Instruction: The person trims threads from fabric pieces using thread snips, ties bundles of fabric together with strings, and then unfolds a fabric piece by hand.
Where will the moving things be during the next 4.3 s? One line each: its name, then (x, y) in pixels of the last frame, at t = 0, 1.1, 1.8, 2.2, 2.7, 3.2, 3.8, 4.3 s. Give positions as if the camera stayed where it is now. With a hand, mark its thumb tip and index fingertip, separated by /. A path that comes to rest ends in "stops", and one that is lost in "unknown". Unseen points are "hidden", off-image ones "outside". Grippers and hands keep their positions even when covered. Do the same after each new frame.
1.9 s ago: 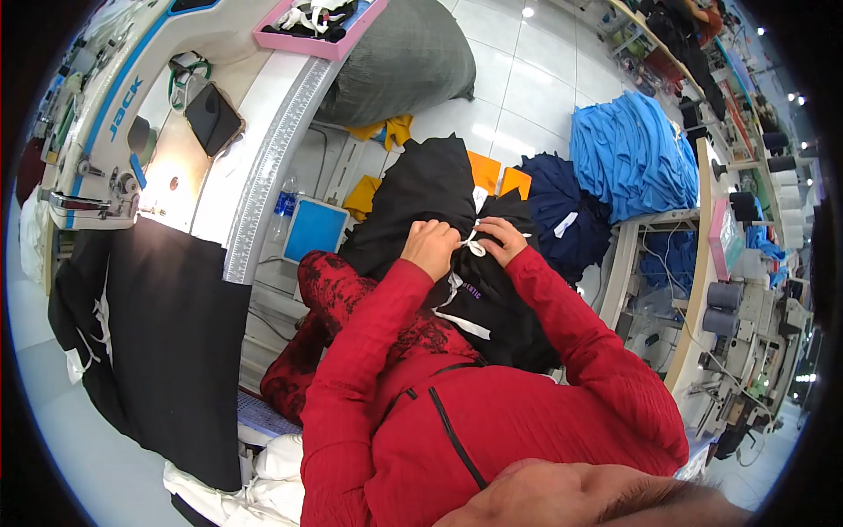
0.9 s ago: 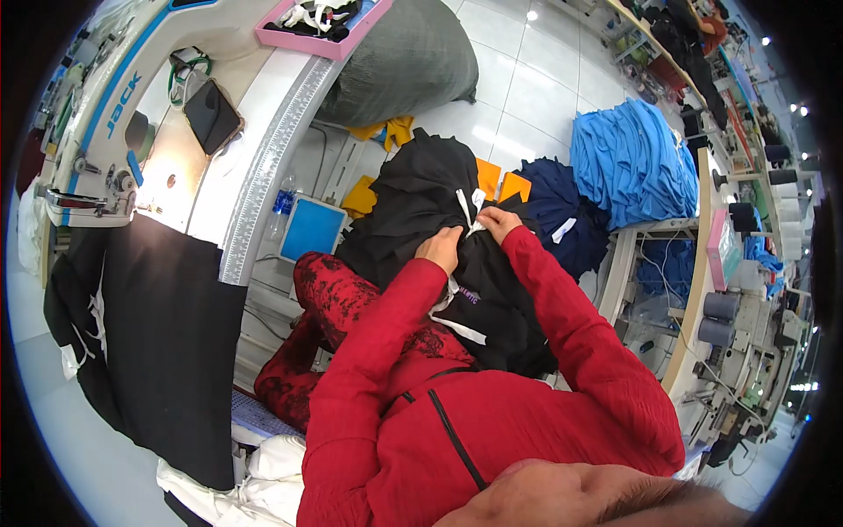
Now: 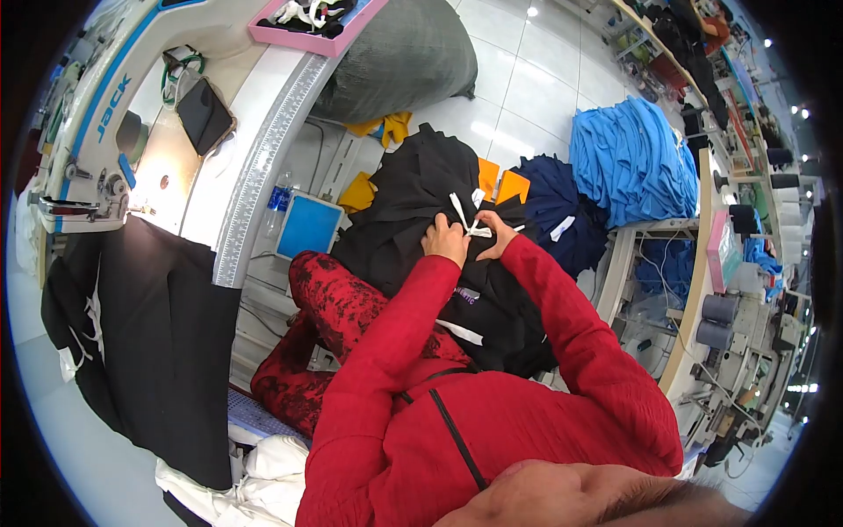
white fabric tie string: (470, 231) (462, 246) stops
left hand: (467, 239)/(459, 233) (456, 256)/(454, 253) (451, 248)/(448, 249) (453, 263)/(452, 261) (460, 251)/(452, 254) (457, 245)/(453, 247) stops

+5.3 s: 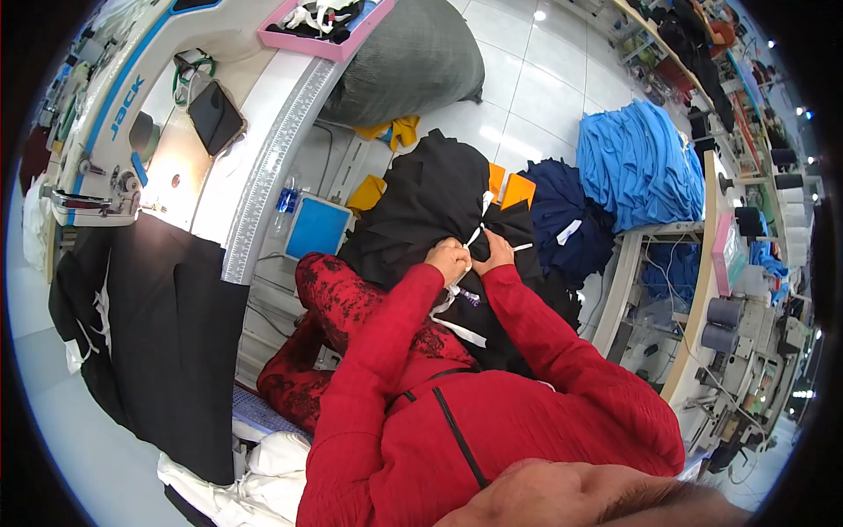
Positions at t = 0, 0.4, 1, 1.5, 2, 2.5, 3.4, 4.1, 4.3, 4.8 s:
black fabric piece: hidden (433, 191) (436, 185) (433, 197) (428, 198) (432, 190) (430, 213) (377, 254) (294, 309) (213, 412)
left hand: (461, 263)/(465, 264) (448, 252)/(459, 248) (447, 209)/(449, 210) (430, 204)/(426, 204) (418, 198)/(414, 193) (448, 218)/(455, 193) (406, 194)/(410, 200) (320, 235)/(328, 230) (178, 348)/(185, 340) (149, 455)/(151, 447)
right hand: (467, 259)/(484, 228) (467, 262)/(488, 226) (468, 253)/(472, 237) (474, 257)/(480, 243) (477, 258)/(486, 244) (470, 222)/(479, 214) (476, 246)/(490, 230) (390, 250)/(401, 199) (350, 271)/(346, 260) (159, 383)/(156, 374)

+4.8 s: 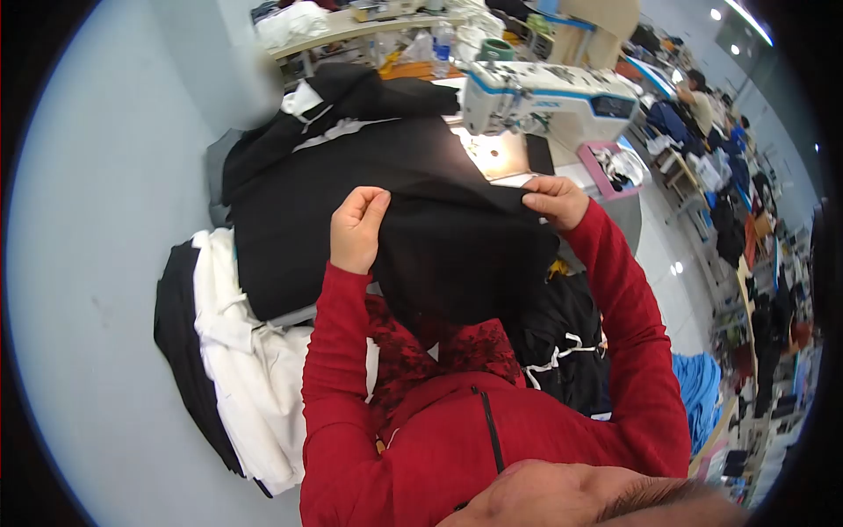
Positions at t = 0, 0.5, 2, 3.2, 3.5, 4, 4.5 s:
black fabric piece: (454, 250) (418, 253) (339, 231) (309, 74) (262, 105) (266, 152) (335, 169)
left hand: (386, 196)/(388, 199) outside (255, 212)/(259, 211) outside outside (143, 68)/(111, 64) (165, 153)/(170, 141)
right hand: (525, 198)/(515, 195) (449, 120)/(452, 139) (418, 200)/(418, 191) (352, 240)/(303, 290) (293, 227)/(270, 250) (413, 158)/(410, 161) (466, 162)/(463, 138)

